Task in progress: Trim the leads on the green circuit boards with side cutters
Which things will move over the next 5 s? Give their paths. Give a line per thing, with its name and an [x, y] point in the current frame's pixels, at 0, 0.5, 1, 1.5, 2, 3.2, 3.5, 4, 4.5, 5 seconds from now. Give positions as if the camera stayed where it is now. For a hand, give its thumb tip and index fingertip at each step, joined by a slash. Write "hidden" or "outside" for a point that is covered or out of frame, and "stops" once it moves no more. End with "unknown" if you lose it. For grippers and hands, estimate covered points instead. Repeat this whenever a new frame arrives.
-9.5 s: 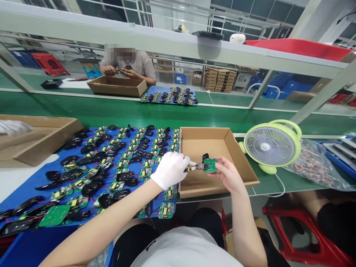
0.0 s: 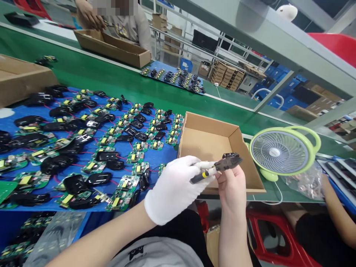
side cutters with black and yellow handles: [216, 168] [205, 156] [193, 144] [189, 159] [188, 154] [191, 165] stops
green circuit board with black plug: [221, 168] [209, 161] [218, 163] [223, 166] [219, 165] [212, 169] stops
right hand: [221, 159]/[220, 164] [215, 171]/[211, 152] [227, 165]/[222, 155] [232, 159]/[220, 160] [225, 157]/[214, 163] [217, 160]/[209, 166] [215, 162]/[207, 168] [215, 162]/[206, 167] [215, 163]/[208, 169] [215, 162]/[209, 169]

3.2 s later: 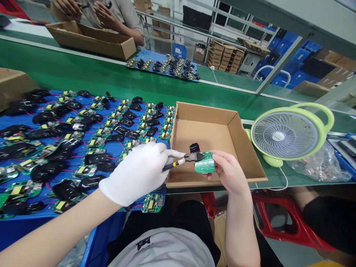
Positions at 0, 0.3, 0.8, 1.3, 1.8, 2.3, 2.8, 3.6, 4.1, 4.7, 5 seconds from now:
left hand: [160, 161]/[176, 155] [158, 161]/[174, 157] [156, 161]/[167, 160] [161, 160]/[168, 158] [162, 157]/[163, 158] [162, 156]/[163, 157] [166, 157]/[163, 157] [168, 157]/[169, 157] [171, 158]/[174, 156] [168, 160]/[170, 158] [169, 157]/[169, 157]

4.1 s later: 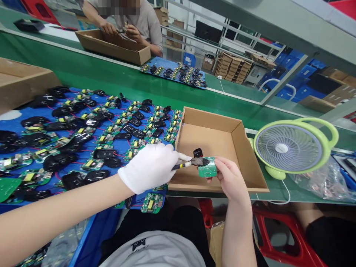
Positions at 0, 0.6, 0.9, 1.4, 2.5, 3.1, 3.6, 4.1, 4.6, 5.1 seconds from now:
side cutters with black and yellow handles: [191, 162] [191, 163] [190, 162] [192, 162] [192, 153] [192, 155] [189, 151] [187, 155] [186, 159] [186, 165]
left hand: [174, 160]/[177, 158] [172, 161]/[174, 160] [173, 159]/[173, 158] [175, 158]/[172, 159] [174, 152]/[171, 153] [176, 156]/[170, 155] [175, 153]/[173, 152] [172, 157]/[169, 157] [172, 160]/[169, 160] [167, 165]/[169, 162]

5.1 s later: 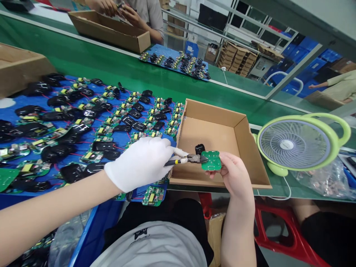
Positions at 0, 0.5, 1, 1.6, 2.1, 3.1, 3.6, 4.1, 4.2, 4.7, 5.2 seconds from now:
side cutters with black and yellow handles: [187, 159] [187, 159] [188, 158] [187, 161] [187, 153] [192, 160] [191, 161] [191, 162] [192, 162] [193, 161] [194, 161]
left hand: [168, 159]/[169, 156] [168, 154]/[166, 155] [167, 154]/[171, 153] [169, 158]/[167, 156] [172, 155]/[171, 153] [177, 158]/[172, 159] [171, 158]/[171, 156] [171, 158]/[171, 157] [172, 158]/[171, 157] [178, 157]/[175, 156] [178, 156]/[176, 156]

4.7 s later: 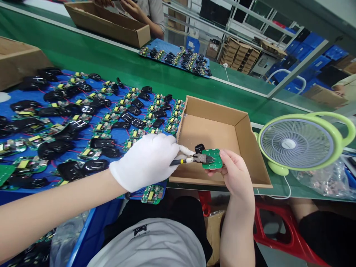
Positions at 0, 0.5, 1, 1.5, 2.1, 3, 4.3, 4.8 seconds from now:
green circuit board with black plug: [212, 159] [211, 161] [211, 163] [210, 159] [210, 165] stops
left hand: [177, 155]/[175, 154] [178, 154]/[176, 154] [175, 155]/[174, 154] [178, 153]/[173, 153] [177, 157]/[185, 154] [176, 155]/[183, 152] [178, 157]/[180, 157] [178, 158]/[178, 157]

